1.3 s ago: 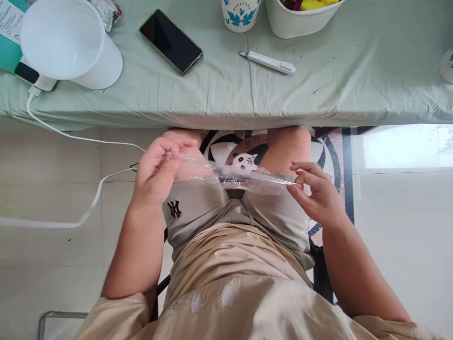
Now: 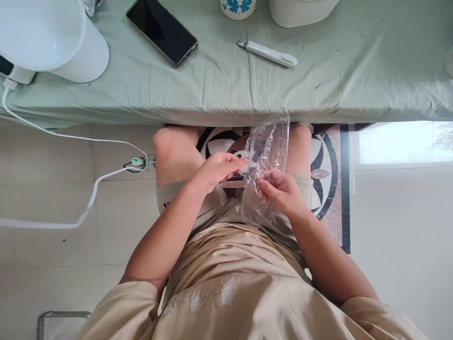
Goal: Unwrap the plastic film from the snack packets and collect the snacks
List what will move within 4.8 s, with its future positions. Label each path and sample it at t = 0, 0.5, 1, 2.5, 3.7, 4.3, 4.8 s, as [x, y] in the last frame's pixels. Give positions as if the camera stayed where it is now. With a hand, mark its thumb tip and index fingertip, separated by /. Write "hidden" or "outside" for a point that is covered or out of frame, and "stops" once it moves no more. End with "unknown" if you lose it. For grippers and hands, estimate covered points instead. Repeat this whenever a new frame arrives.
clear plastic film sheet: [265, 168] [269, 166] [267, 171] [252, 178] [259, 166] [302, 64] outside
paper cup holding crumpled film: [238, 8] [238, 8] [238, 8] [238, 8] [238, 8] [238, 8] outside
left hand: [256, 163]/[241, 171] [255, 167]/[246, 168] [251, 173]/[243, 151] [250, 180]/[241, 170] [236, 160]/[239, 155] [288, 66]/[289, 71] outside
right hand: [253, 179]/[259, 184] [259, 176]/[265, 181] [270, 177]/[267, 182] [266, 178]/[267, 175] [273, 176]/[278, 179] [301, 79]/[330, 54] outside

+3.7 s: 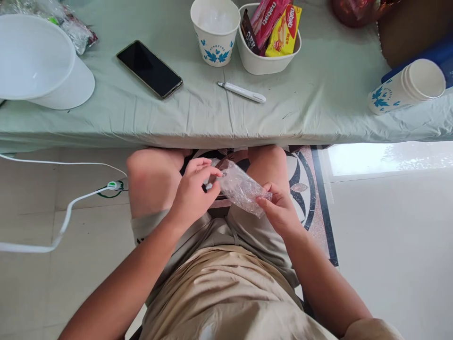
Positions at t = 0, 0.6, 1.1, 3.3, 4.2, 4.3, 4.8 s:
clear plastic film sheet: [242, 188] [268, 107] outside hidden hidden hidden hidden
paper cup holding crumpled film: [215, 32] [215, 32] [204, 22] hidden outside outside outside
white tub of colorful snacks: [269, 40] [269, 40] [269, 40] [353, 38] [376, 31] [378, 26] [376, 11]
red bowl of snack bars: [357, 9] [357, 9] [357, 9] [357, 9] [357, 9] outside outside
left hand: [220, 184]/[223, 179] [257, 108]/[258, 112] [193, 44]/[191, 28] unknown
right hand: [254, 197]/[261, 199] [268, 118]/[286, 101] outside [318, 80]/[318, 88] [332, 79]/[339, 72] [333, 78]/[338, 71] [328, 68]/[342, 54]

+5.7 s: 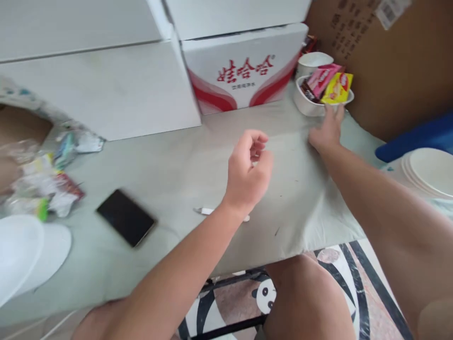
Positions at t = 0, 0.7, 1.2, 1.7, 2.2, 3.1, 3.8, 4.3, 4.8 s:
film-wrapped red and white snack packets: hidden [42, 215] [42, 215] [42, 215] [114, 195] [221, 169] stops
wrapped green-edged cracker packet: hidden [22, 215] [22, 215] [68, 198] [113, 181] hidden hidden hidden [202, 165]
wrapped yellow snack packet: hidden outside outside outside [78, 179] [188, 143] stops
wrapped blue snack packet: [65, 148] [65, 148] [65, 148] [65, 148] [65, 148] [113, 166] [140, 163] [161, 162] [161, 162]
wrapped yellow and red snack bundle: hidden [52, 143] [52, 143] [52, 143] [52, 143] [52, 143] [70, 142] [75, 156] [104, 184]
left hand: [265, 156]/[267, 147] [72, 238]/[73, 240] [28, 235]/[23, 248] [36, 236]/[20, 255] [37, 232]/[32, 249] [64, 219]/[57, 231] [59, 220]/[51, 231] [47, 229]/[40, 241] [41, 231]/[36, 245]
right hand: [310, 130]/[319, 106] [138, 193]/[129, 181] [12, 225]/[37, 182] unknown

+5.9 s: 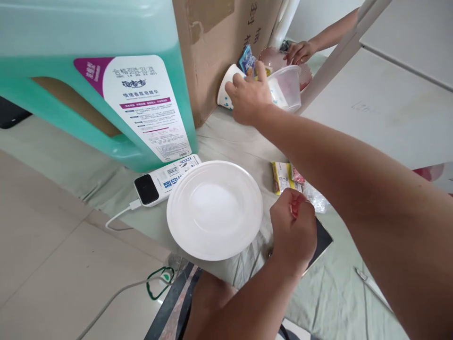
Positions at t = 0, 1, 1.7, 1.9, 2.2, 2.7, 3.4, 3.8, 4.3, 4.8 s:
empty white plastic bowl: [214, 210] [214, 210] [214, 210] [214, 210] [234, 193] [283, 187] outside outside outside outside
empty paper cup with blue leaves: [232, 87] outside outside outside outside outside outside outside outside outside
film-wrapped red and white snack packets: [396, 236] [396, 236] [396, 236] [396, 236] [396, 236] [396, 236] [396, 236] [398, 235] [401, 235] [440, 263]
left hand: [307, 205]/[307, 213] [322, 213]/[323, 227] [390, 252]/[393, 257] [388, 247]/[395, 252] [272, 231]/[265, 200] [303, 239]/[294, 210] outside outside [407, 287]/[415, 287] [410, 281]/[411, 281]
right hand: [235, 103]/[229, 97] outside outside [412, 298]/[414, 289] [400, 288]/[401, 279] outside outside outside [396, 253]/[419, 240] [430, 284]/outside

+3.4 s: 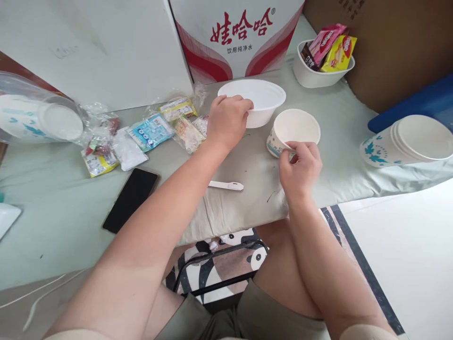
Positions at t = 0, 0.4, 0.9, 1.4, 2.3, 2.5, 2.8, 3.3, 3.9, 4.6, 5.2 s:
empty paper cup with blue leaves: [294, 134] [278, 140] [276, 144] stops
white utility knife: [225, 186] [225, 186] [225, 186] [225, 186] [214, 179] [191, 190] [182, 196] [178, 198] [207, 183] stops
film-wrapped red and white snack packets: [202, 127] [207, 133] [213, 140] [216, 146] [157, 175] [169, 178] [182, 173] [153, 163] [172, 182] [196, 189] [162, 180]
left hand: [242, 116]/[253, 116] [223, 131]/[238, 108] [180, 187]/[182, 184] [170, 183]/[168, 184] [167, 183]/[160, 162] [191, 203]/[176, 170] [193, 200]/[184, 181] [174, 185]/[155, 172] [171, 192]/[159, 160] [192, 192]/[189, 168] [154, 170]/[151, 164]
right hand: [288, 152]/[282, 146] [278, 166]/[267, 155] [213, 157]/[214, 136] [222, 166]/[223, 144] [212, 183]/[218, 184] [190, 187]/[205, 191] [182, 196]/[198, 198] [186, 208]/[199, 214] [214, 182]/[217, 165] [217, 183]/[220, 171] [186, 225]/[181, 232]

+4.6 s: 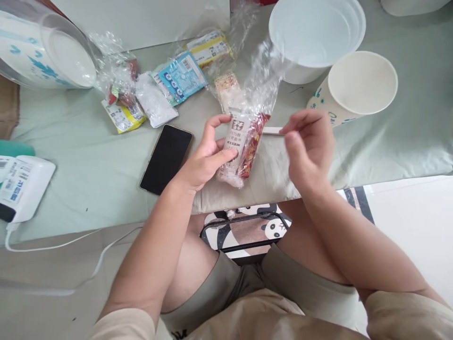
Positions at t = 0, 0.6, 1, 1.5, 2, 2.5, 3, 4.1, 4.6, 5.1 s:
film-wrapped red and white snack packets: [243, 146] [207, 130] [228, 137] [220, 147] [226, 152] [240, 140] [239, 140] [229, 127] [227, 130] [224, 143]
left hand: [238, 149]/[231, 121] [195, 119]/[184, 114] [224, 134]/[212, 146] [221, 128]/[207, 140] [219, 124]/[208, 142] [229, 133]/[221, 146] [247, 146]/[237, 133] [239, 136]/[213, 120] [231, 134]/[208, 120] unknown
right hand: [283, 134]/[282, 121] [233, 184]/[229, 191] [233, 159]/[244, 163] [243, 152]/[247, 154] [233, 155]/[241, 143] [234, 149]/[258, 114] [240, 150]/[245, 126] [244, 163]/[230, 147] [244, 161]/[234, 163] [253, 171]/[262, 177]

